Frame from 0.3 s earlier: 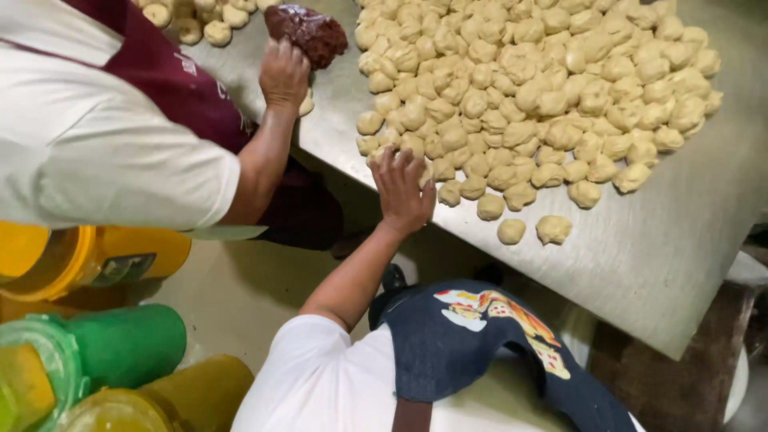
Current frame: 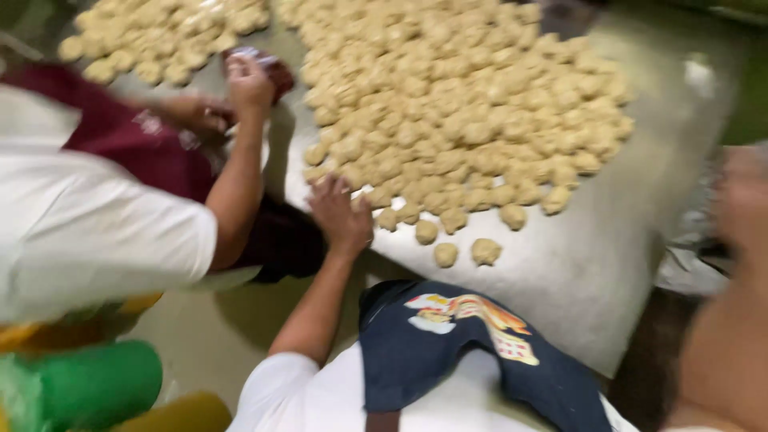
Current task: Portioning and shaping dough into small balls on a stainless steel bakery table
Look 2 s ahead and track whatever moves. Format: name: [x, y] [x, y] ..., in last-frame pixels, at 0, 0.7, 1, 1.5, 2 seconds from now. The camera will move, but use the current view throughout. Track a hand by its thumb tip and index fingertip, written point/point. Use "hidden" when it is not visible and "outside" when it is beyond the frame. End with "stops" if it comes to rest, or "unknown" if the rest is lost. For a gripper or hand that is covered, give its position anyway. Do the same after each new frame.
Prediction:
left hand: [367, 197]/[349, 185] [362, 198]/[335, 181] [363, 195]/[331, 178] [358, 200]/[339, 179] [358, 224]/[345, 195]
right hand: [724, 182]/[721, 162] [697, 69]/[755, 57] [679, 85]/[731, 84] [647, 146]/[677, 140] [572, 251]/[616, 239]

